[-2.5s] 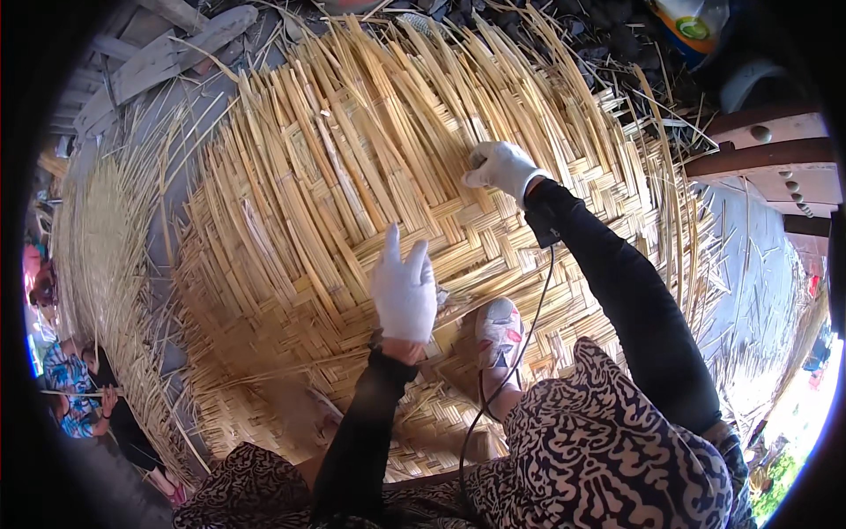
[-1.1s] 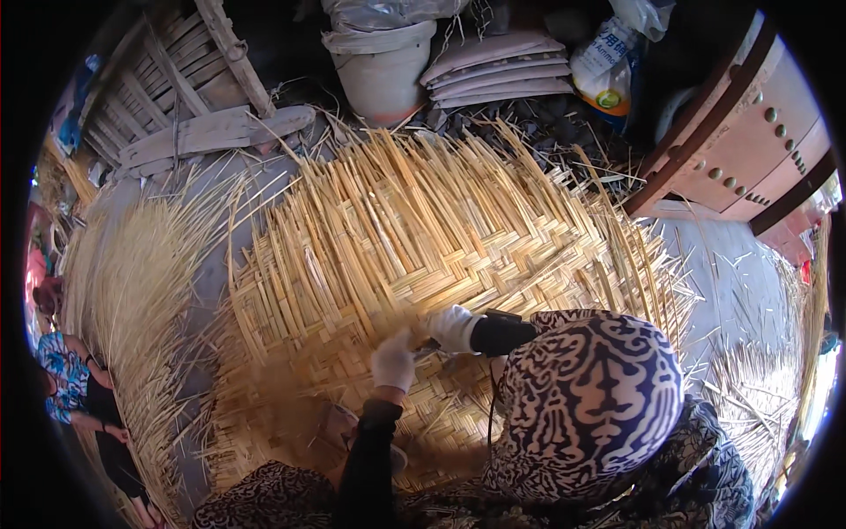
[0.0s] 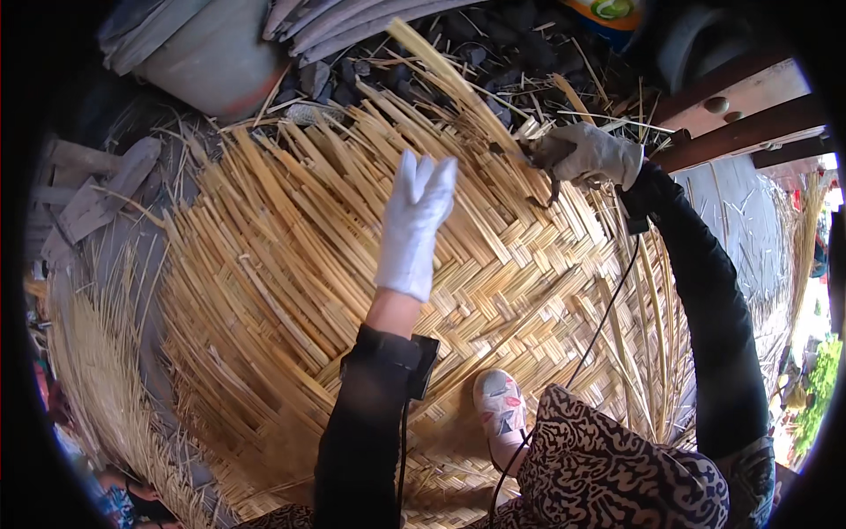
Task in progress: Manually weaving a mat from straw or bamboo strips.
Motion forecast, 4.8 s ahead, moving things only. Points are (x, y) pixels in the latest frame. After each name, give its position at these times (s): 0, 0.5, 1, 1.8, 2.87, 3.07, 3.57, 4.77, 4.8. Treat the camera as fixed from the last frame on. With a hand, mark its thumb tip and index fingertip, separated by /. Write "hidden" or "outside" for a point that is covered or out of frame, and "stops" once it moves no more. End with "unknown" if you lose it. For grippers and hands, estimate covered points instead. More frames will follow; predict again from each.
knife with cloth-wrapped handle: (533, 153) (549, 176) (603, 217) (555, 340) (566, 329) stops
short flat reed strip: (452, 82) (470, 92) (452, 227) (391, 264) (381, 273) (383, 276) (397, 244) (414, 229) (415, 229)
left hand: (435, 166)/(421, 155) (508, 102)/(512, 101) (484, 214)/(501, 221) (408, 266)/(420, 263) (391, 263)/(399, 259) (396, 264)/(405, 262) (415, 231)/(419, 235) (426, 214)/(428, 211) (426, 214)/(428, 211)
right hand: (558, 172)/(544, 159) (564, 166)/(561, 158) (597, 228)/(589, 206) (499, 336)/(491, 325) (462, 189)/(453, 183) (462, 205)/(454, 196) (446, 207)/(457, 199) (453, 195)/(464, 197) (451, 193)/(465, 198)

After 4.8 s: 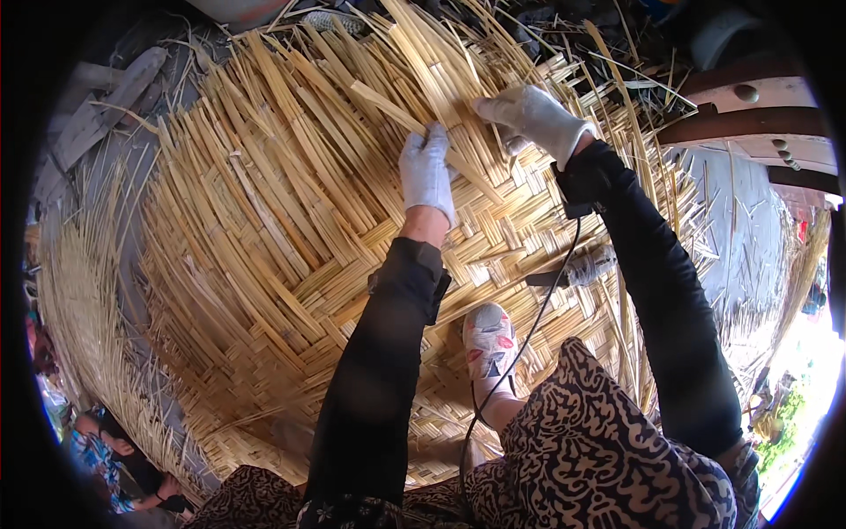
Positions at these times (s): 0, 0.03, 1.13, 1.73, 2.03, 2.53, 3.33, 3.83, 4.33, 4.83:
short flat reed strip: (426, 138) (426, 138) hidden (464, 175) (457, 177) (441, 182) (445, 190) stops
thin reed strip: hidden hidden hidden hidden hidden hidden hidden (349, 116) (268, 146) (357, 104)
left hand: (440, 124)/(442, 124) (440, 125)/(442, 124) (500, 149)/(491, 137) (543, 137)/(527, 150) (516, 121)/(503, 129) (370, 192)/(319, 174) (446, 194)/(428, 203) (388, 159)/(372, 170) (397, 192)/(396, 187) (408, 168)/(388, 173)
right hand: (473, 109)/(482, 117) (471, 106)/(483, 119) (543, 110)/(537, 120) (523, 103)/(517, 101) (534, 138)/(532, 114) (477, 124)/(478, 99) (458, 140)/(475, 129) (485, 163)/(502, 137) (480, 158)/(501, 140) (473, 158)/(496, 133)

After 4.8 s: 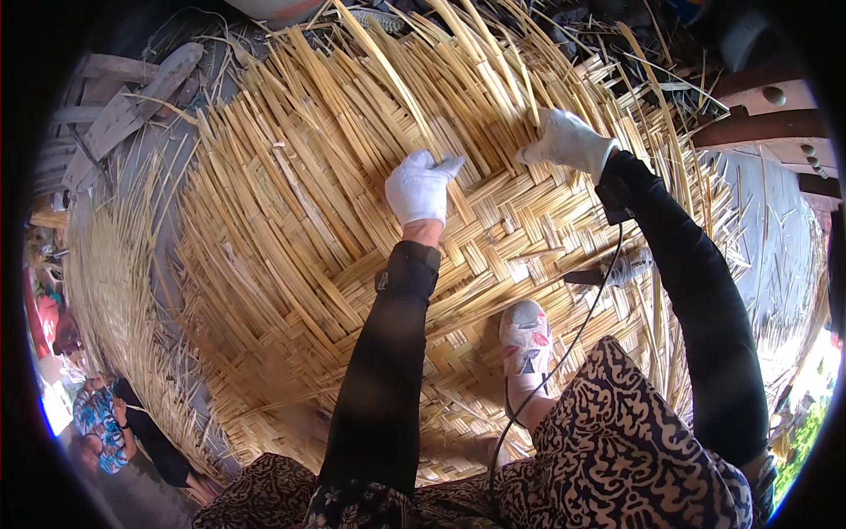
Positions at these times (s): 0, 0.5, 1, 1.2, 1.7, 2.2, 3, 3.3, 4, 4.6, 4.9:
long flat reed strip: hidden hidden hidden hidden hidden hidden (731, 439) (689, 296) (715, 329) (689, 155) (81, 346)
left hand: (456, 164)/(436, 167) (494, 212)/(494, 216) (424, 218)/(444, 207) (410, 275)/(426, 265) (429, 325)/(428, 317) (471, 371)/(460, 354) outside outside (412, 449)/(323, 364) (231, 289)/(214, 255) unknown
right hand: (520, 157)/(541, 133) (532, 154)/(534, 145) (557, 145)/(553, 128) (528, 185)/(521, 175) (558, 298)/(553, 295) (619, 300)/(606, 281) unknown

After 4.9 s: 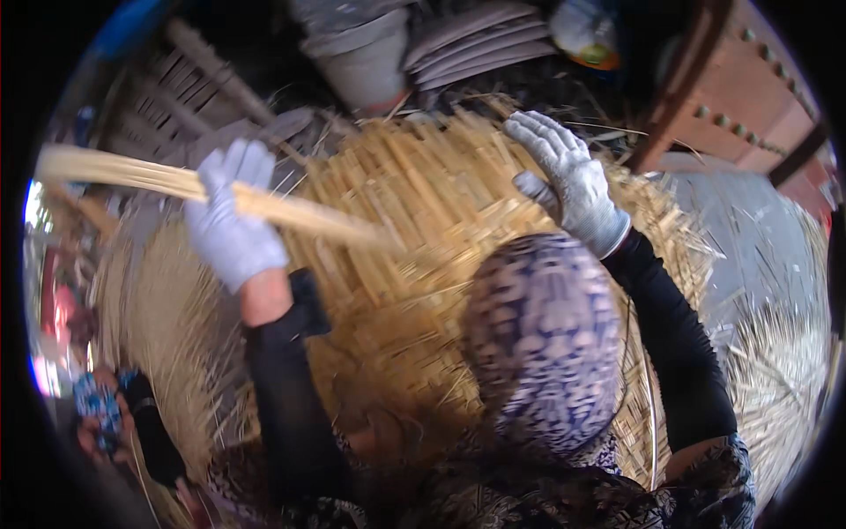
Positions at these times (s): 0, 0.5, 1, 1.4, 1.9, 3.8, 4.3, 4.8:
long flat reed strip: (238, 197) (351, 281) (361, 285) (415, 265) (365, 174) hidden (362, 283) (382, 252)
left hand: (210, 162)/(217, 151) (344, 264)/(357, 263) (357, 280)/(355, 279) (343, 302)/(340, 295) (338, 248)/(352, 253) (361, 195)/(375, 193) (328, 280)/(324, 278) (396, 267)/(392, 260)
right hand: (514, 181)/(511, 126) (464, 220)/(482, 217) (511, 204)/(519, 193) (421, 253)/(415, 241) (419, 186)/(421, 188) (421, 216)/(415, 213) (456, 203)/(454, 195) (487, 168)/(486, 172)

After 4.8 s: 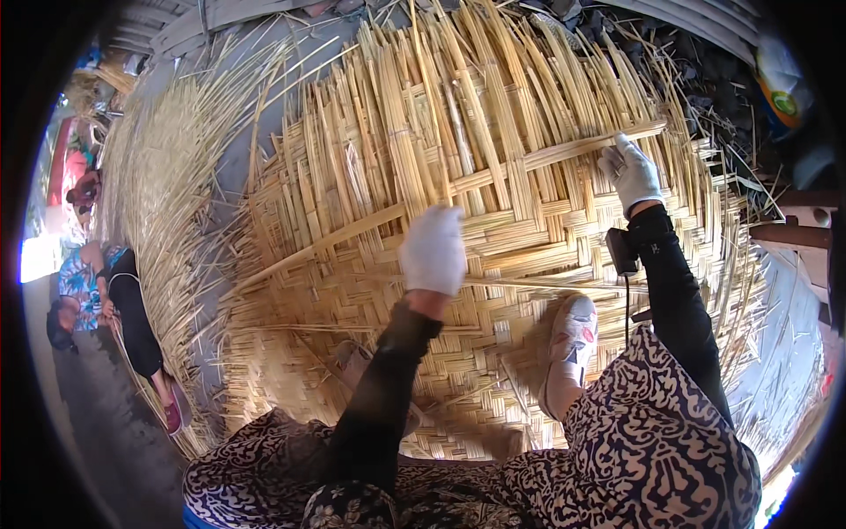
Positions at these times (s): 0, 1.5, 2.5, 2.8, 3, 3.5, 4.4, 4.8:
long flat reed strip: (443, 193) (469, 210) (469, 210) (469, 210) (469, 210) (490, 203) (540, 196) (540, 196)
left hand: (455, 222)/(453, 207) (552, 143)/(534, 164) (533, 136)/(535, 162) (541, 135)/(541, 151) (554, 162)/(542, 172) (487, 222)/(468, 195) (621, 159)/(604, 163) (612, 156)/(592, 173)
right hand: (620, 139)/(614, 139) (550, 156)/(555, 149) (606, 128)/(571, 106) (701, 138)/(663, 47) (617, 64)/(588, 30) (596, 180)/(596, 176) (629, 153)/(623, 149) (600, 150)/(612, 143)

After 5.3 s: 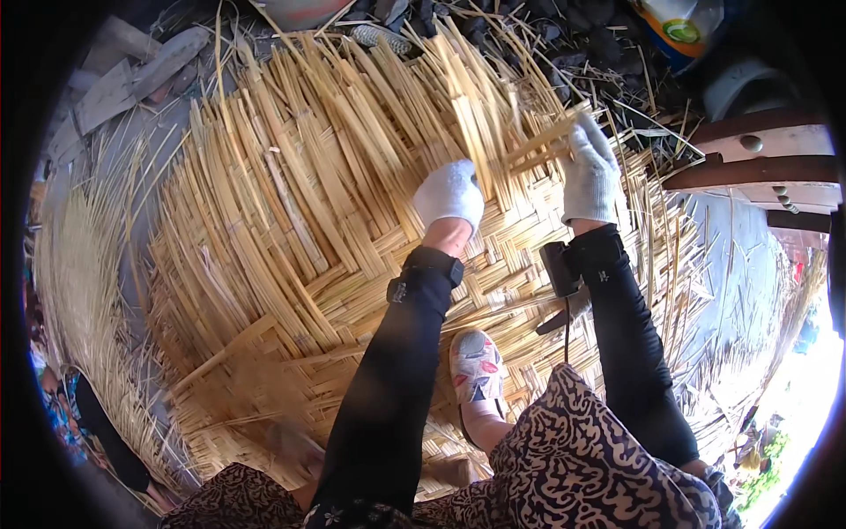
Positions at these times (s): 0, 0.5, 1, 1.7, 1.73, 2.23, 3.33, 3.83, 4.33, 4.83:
long flat reed strip: (394, 241) (461, 203) (484, 201) (405, 241) stops
left hand: (480, 180)/(473, 176) (556, 173)/(552, 149) (560, 155)/(543, 152) (483, 144)/(467, 128) (459, 152)/(440, 135) (476, 197)/(466, 192) (413, 237)/(407, 225) (409, 219)/(404, 217) (411, 225)/(404, 225) (363, 274)/(364, 250)
right hand: (568, 137)/(569, 119) (616, 119)/(607, 124) (542, 125)/(540, 128) (554, 139)/(545, 129) (548, 132)/(544, 124) (549, 142)/(544, 136) (486, 155)/(500, 143) (483, 173)/(497, 146) (486, 171)/(502, 154) (457, 185)/(456, 168)

